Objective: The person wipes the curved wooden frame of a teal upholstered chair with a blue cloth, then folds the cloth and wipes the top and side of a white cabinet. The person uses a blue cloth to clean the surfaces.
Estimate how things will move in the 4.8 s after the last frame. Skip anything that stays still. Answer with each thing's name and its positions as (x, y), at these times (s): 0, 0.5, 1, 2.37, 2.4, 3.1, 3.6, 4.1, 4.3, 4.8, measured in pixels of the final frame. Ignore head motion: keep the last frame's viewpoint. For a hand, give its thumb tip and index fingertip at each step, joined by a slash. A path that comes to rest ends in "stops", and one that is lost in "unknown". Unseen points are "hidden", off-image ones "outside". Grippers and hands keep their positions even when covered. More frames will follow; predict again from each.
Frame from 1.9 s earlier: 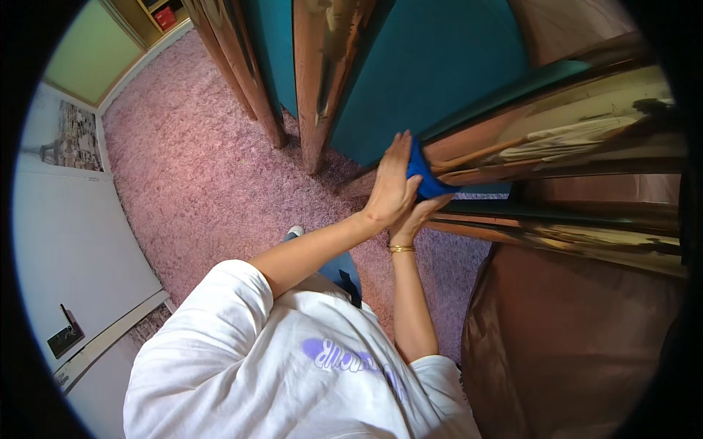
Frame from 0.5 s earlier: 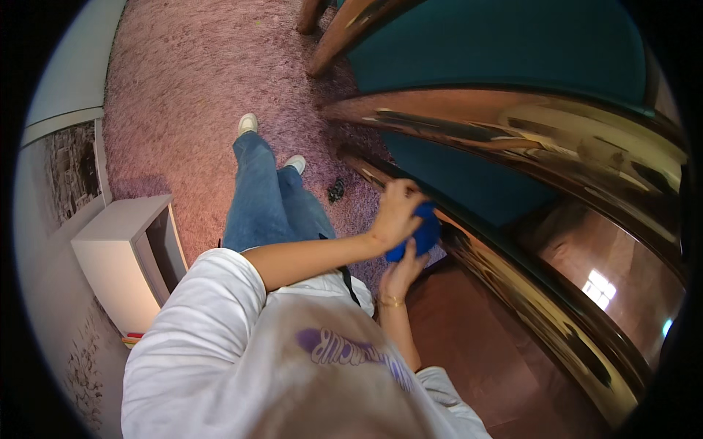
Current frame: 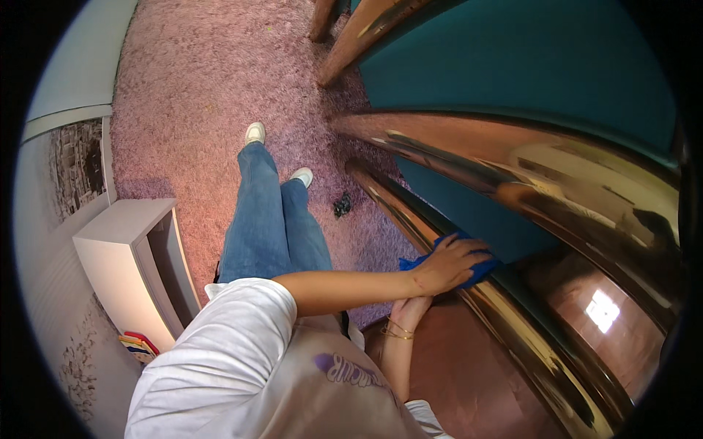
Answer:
blue cloth: (470, 261) (467, 188) (488, 163) (366, 138) (365, 138) (371, 37) (403, 14) (358, 55) (381, 43) (379, 56)
left hand: (468, 273)/(488, 256) (447, 209)/(465, 182) (470, 195)/(477, 142) (365, 150)/(361, 125) (364, 150)/(361, 125) (356, 26)/outside (382, 13)/outside (350, 46)/(348, 36) (365, 39)/(368, 23) (369, 55)/(364, 25)
right hand: (429, 280)/(430, 269) (464, 228)/(469, 216) (466, 190)/(467, 176) (367, 139)/(360, 134) (367, 142)/(361, 136) (392, 74)/(408, 70) (409, 50)/(415, 44) (382, 66)/(375, 64) (397, 60)/(387, 56) (381, 65)/(377, 64)

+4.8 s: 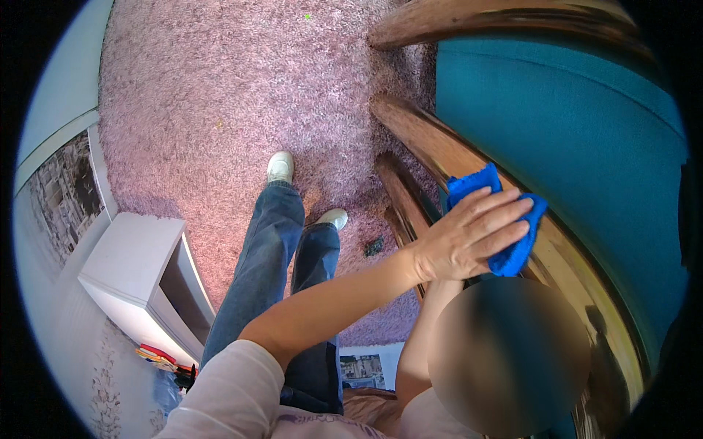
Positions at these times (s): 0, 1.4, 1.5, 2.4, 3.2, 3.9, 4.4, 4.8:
blue cloth: (504, 217) (431, 144) (396, 131) (348, 266) (311, 305) (213, 326) (139, 325) (140, 325)
left hand: (502, 263)/(528, 226) (421, 157)/(429, 129) (410, 145)/(413, 122) (342, 247)/(341, 247) (292, 302)/(287, 293) (210, 328)/(206, 324) (168, 338)/(153, 336) (159, 326)/(152, 327)
right hand: (490, 194)/(481, 173) (428, 151)/(425, 138) (418, 142)/(411, 126) (362, 244)/(349, 242) (326, 296)/(330, 288) (226, 318)/(221, 314) (153, 324)/(142, 326) (145, 316)/(137, 316)

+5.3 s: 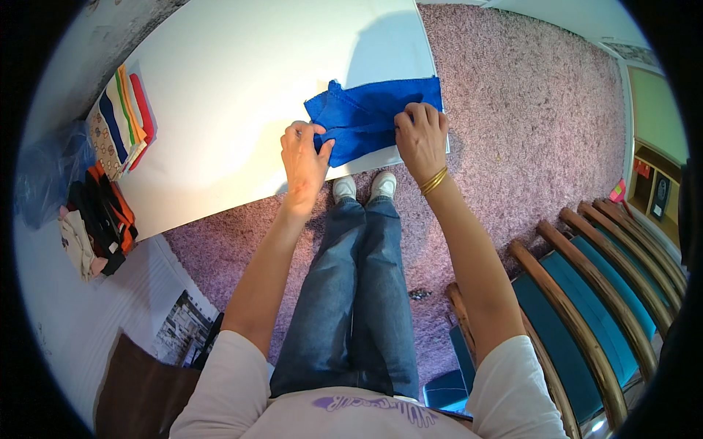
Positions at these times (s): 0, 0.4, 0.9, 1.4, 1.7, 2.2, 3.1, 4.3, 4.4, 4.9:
blue cloth: (371, 117) (375, 117) (384, 124) (383, 122) (383, 125) (371, 156) (350, 114) (348, 112) (347, 109) (348, 97)
left hand: (329, 143)/(321, 132) (328, 144)/(322, 137) (362, 188)/(368, 177) (319, 111)/(311, 92) (325, 110)/(313, 93) (312, 161)/(310, 161) (309, 165)/(296, 160) (311, 148)/(304, 142) (307, 144)/(301, 141) (303, 100)/(289, 101)
right hand: (404, 126)/(400, 120) (418, 132)/(413, 125) (449, 157)/(444, 144) (384, 160)/(393, 152) (375, 163)/(386, 163) (378, 186)/(378, 183) (400, 147)/(413, 136) (401, 127)/(406, 116) (409, 122)/(416, 115) (394, 89)/(414, 82)

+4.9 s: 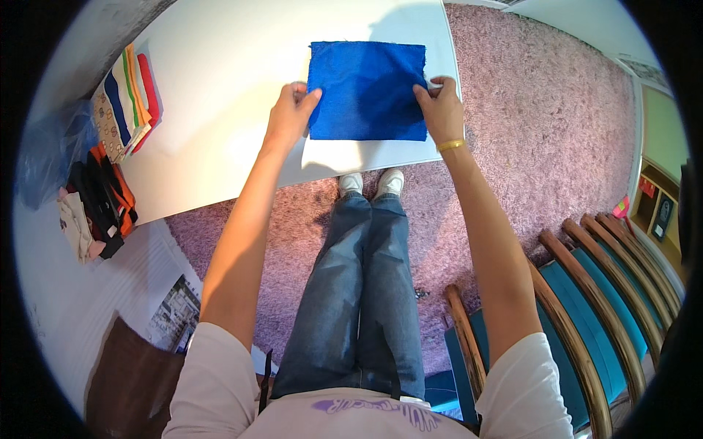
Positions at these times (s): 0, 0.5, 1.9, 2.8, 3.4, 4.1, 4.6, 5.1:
blue cloth: (367, 91) (368, 99) (369, 84) (360, 135) (362, 135) (372, 134) (374, 130) (386, 133)
left hand: (319, 90)/(304, 91) (315, 141)/(302, 134) (298, 138)/(304, 126) (305, 149)/(306, 144) (314, 147)/(304, 139) (325, 137)/(315, 129) (357, 166)/(357, 129) (359, 133)/(355, 105)
right hand: (414, 87)/(436, 81) (420, 137)/(429, 137) (445, 133)/(445, 121) (412, 126)/(419, 120) (402, 132)/(413, 122) (420, 116)/(429, 110) (371, 163)/(383, 125) (394, 172)/(408, 157)

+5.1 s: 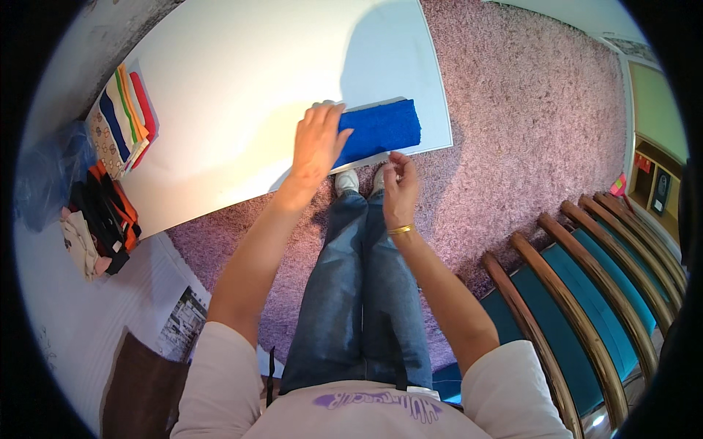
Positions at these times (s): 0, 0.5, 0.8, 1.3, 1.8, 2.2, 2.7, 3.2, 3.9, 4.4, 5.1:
blue cloth: (373, 130) (383, 107) (370, 129) (373, 123) (389, 68) (415, 117) (406, 24) outside outside (406, 16) (420, 102)
left hand: (348, 132)/(341, 106) (370, 105)/(361, 106) (356, 142)/(347, 146) (351, 137)/(342, 128) (348, 131)/(348, 106) (371, 129)/(379, 96) (382, 5)/outside outside outside outside (423, 87)/(433, 69)
right hand: (384, 166)/(396, 151) (402, 118)/(394, 131) (376, 148)/(380, 156) (379, 147)/(399, 133) (360, 79)/(373, 49) (389, 122)/(412, 95) (393, 26)/(421, 7) outside outside (396, 16)/(414, 6) (431, 92)/(420, 95)

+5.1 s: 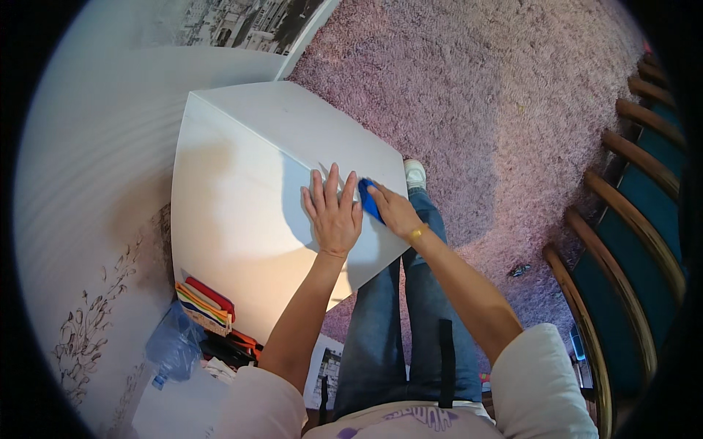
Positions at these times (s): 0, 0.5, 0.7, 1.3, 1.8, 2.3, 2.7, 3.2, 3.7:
blue cloth: (371, 200) (373, 195) (384, 218) (378, 212) (361, 197) (339, 187) (228, 109) (356, 199) (371, 188)
left hand: (356, 201)/(352, 173) (356, 202)/(353, 176) (356, 203)/(352, 178) (351, 204)/(340, 174) (354, 203)/(340, 174) (331, 201)/(320, 166) (223, 115)/(218, 97) (371, 231)/(352, 191) (388, 226)/(385, 201)
right hand: (370, 189)/(371, 183) (370, 193)/(372, 180) (377, 213)/(383, 195) (375, 211)/(383, 191) (358, 195)/(366, 184) (339, 202)/(344, 167) (230, 125)/(237, 104) (355, 204)/(355, 178) (374, 193)/(377, 177)

